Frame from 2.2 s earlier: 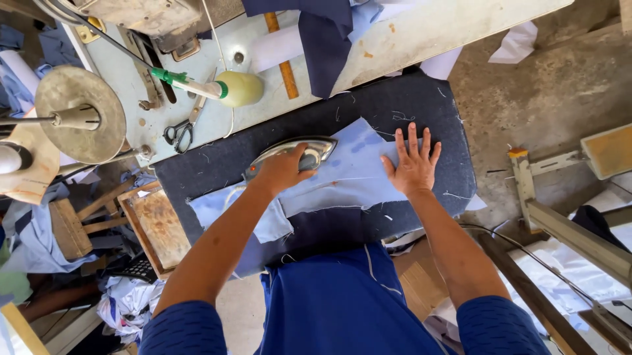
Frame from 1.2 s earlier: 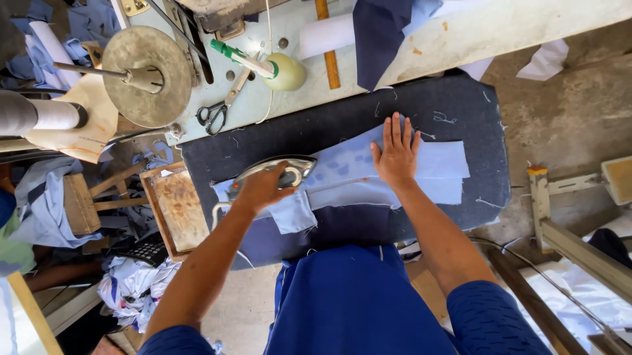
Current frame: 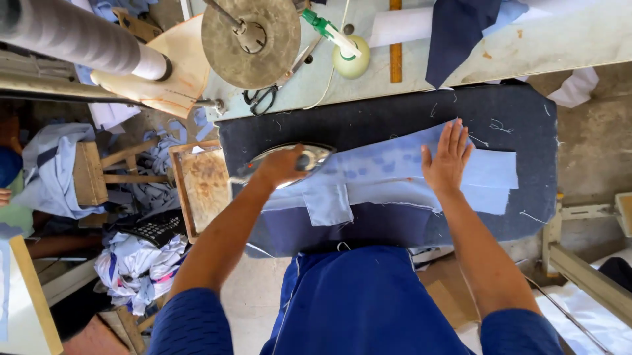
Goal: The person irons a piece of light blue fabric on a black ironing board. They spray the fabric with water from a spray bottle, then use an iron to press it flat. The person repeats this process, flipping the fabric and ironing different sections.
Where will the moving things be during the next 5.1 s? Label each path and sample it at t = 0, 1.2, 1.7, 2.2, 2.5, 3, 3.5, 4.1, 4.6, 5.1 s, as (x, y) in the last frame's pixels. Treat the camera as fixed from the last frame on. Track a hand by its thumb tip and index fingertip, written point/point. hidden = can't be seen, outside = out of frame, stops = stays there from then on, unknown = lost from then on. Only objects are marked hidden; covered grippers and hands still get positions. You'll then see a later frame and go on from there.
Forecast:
metal clothes iron: (284, 165) (288, 171) (252, 179) (237, 188) (262, 177) (213, 200) (232, 195) (252, 175) (266, 171) (248, 176)
left hand: (308, 175)/(301, 153) (310, 182)/(308, 157) (272, 186)/(264, 166) (258, 197)/(251, 175) (282, 185)/(274, 163) (224, 198)/(209, 186) (250, 198)/(241, 180) (267, 188)/(270, 165) (285, 183)/(286, 161) (268, 178)/(259, 160)
right hand: (422, 148)/(446, 124) (348, 171)/(359, 146) (328, 179)/(336, 155) (321, 187)/(325, 163) (323, 182)/(329, 159) (305, 186)/(306, 164) (279, 191)/(278, 165) (353, 168)/(359, 144) (354, 168)/(360, 144) (303, 184)/(301, 163)

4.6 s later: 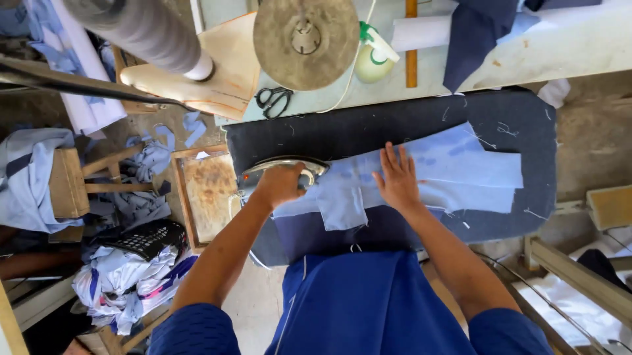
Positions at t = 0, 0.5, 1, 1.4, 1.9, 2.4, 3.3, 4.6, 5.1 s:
metal clothes iron: (283, 176) (264, 180) (277, 183) (289, 174) (308, 167) (330, 158) (425, 137) (331, 173) (315, 174)
left hand: (304, 187)/(303, 165) (286, 183)/(274, 164) (298, 194)/(289, 172) (313, 191)/(307, 168) (329, 182)/(326, 160) (351, 175)/(349, 151) (453, 152)/(446, 128) (352, 184)/(345, 160) (332, 184)/(323, 163)
right hand: (372, 171)/(379, 147) (321, 188)/(319, 167) (334, 177)/(335, 156) (353, 177)/(354, 154) (394, 169)/(401, 145) (408, 167)/(417, 143) (483, 173)/(503, 153) (486, 176)/(504, 156) (487, 178)/(505, 158)

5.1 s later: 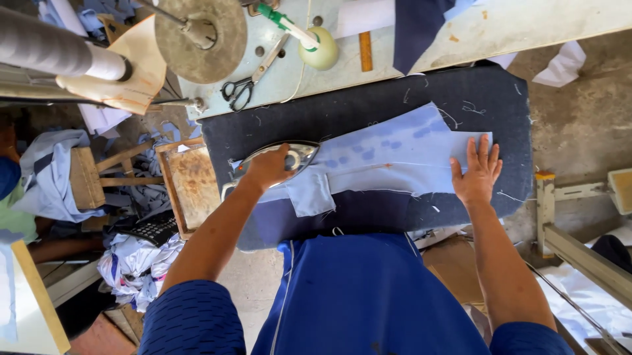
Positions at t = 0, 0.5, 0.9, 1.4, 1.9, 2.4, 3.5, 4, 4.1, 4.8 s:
metal clothes iron: (278, 163) (227, 186) (245, 169) (212, 195) (218, 185) (239, 168) (230, 176) (193, 207) (194, 209) (197, 216)
light blue and navy fabric piece: (365, 170) (365, 170) (365, 170) (365, 170) (365, 170) (365, 170) (363, 167) (372, 167) (427, 157) (402, 167)
left hand: (294, 172)/(287, 152) (249, 191)/(241, 172) (261, 171)/(248, 155) (225, 194)/(210, 182) (239, 184)/(229, 167) (260, 177)/(258, 156) (239, 170)/(225, 158) (193, 187)/(178, 188) (192, 189)/(176, 188) (280, 201)/(293, 194)
right hand: (452, 161)/(471, 139) (446, 153)/(469, 133) (362, 158)/(365, 136) (278, 179)/(273, 158) (285, 170)/(281, 147) (320, 163)/(324, 139) (414, 114)/(427, 100) (472, 128)/(485, 118) (551, 111)/(565, 112) (312, 197)/(318, 192)

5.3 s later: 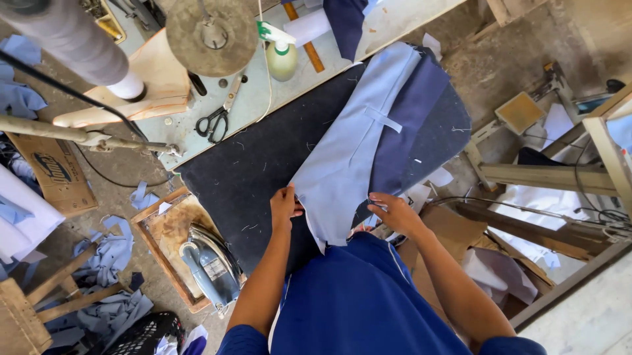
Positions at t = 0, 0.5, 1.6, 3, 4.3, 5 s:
light blue and navy fabric piece: (365, 143) (401, 140) (620, 272) outside hidden hidden
light blue and navy fabric piece: (348, 22) (348, 22) (348, 22) (348, 22) outside (447, 130)
left hand: (292, 184)/(291, 189) (332, 199)/(335, 193) outside (344, 215)/(340, 208) (332, 270)/(320, 270) (414, 161)/(407, 155)
right hand: (370, 206)/(370, 195) (368, 187)/(352, 160) outside (475, 238)/(479, 216) outside (450, 181)/(471, 140)

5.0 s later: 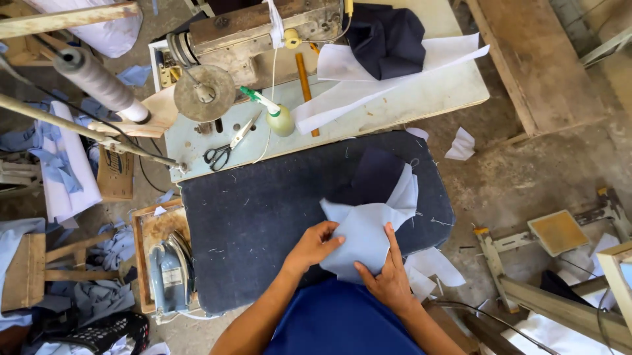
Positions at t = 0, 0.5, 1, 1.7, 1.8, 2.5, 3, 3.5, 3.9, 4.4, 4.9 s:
light blue and navy fabric piece: (370, 217) (300, 237) (289, 246) (336, 262) (329, 250) (306, 227) (308, 228) (324, 228) (310, 228) stops
left hand: (343, 238)/(343, 231) (288, 272)/(295, 268) (198, 253)/(208, 251) (224, 270)/(226, 268) (231, 250)/(233, 249) (228, 222)/(229, 218) (197, 261)/(196, 256) (225, 272)/(224, 274) (257, 246)/(250, 229) (253, 240)/(246, 224) (235, 242)/(224, 227)
right hand: (356, 265)/(386, 232) (309, 269)/(304, 242) (361, 219)/(352, 213) (429, 203)/(429, 202) (409, 189)/(414, 188) (330, 206)/(332, 186) (395, 229)/(414, 219) (413, 234)/(418, 234) (334, 216)/(338, 199) (303, 177)/(314, 154) (276, 131)/(286, 125)

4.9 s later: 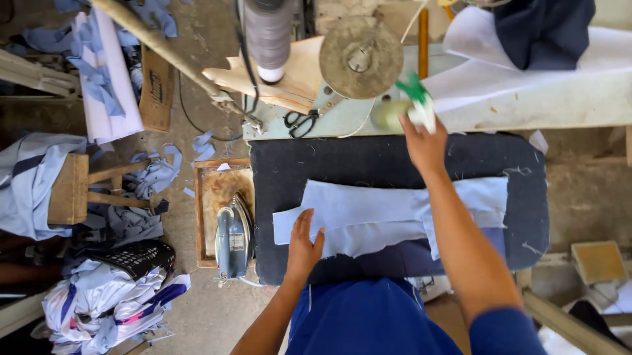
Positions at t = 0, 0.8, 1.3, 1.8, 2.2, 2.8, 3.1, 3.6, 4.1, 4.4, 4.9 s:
spray bottle with green nozzle: (400, 111) (399, 256) (333, 256) (318, 258) (336, 259) (362, 256) (366, 259) (375, 253) (374, 257) (381, 253) (405, 241)
left hand: (323, 229)/(313, 210) (404, 290)/(379, 250) (283, 317)/(271, 305) (251, 328)/(246, 325) (257, 313)/(253, 311) (273, 313)/(269, 310) (275, 317)/(272, 314) (264, 313)/(262, 311) (265, 308)/(262, 306) (267, 308)/(265, 307) (273, 305)/(269, 304)
right hand: (401, 117)/(413, 111) (400, 224)/(391, 212) (337, 217)/(337, 222) (320, 215)/(321, 223) (340, 215)/(340, 220) (368, 214)/(365, 221) (372, 218)/(372, 222) (393, 215)/(392, 221) (386, 217)/(384, 222) (401, 214)/(399, 227) (433, 207)/(429, 213)

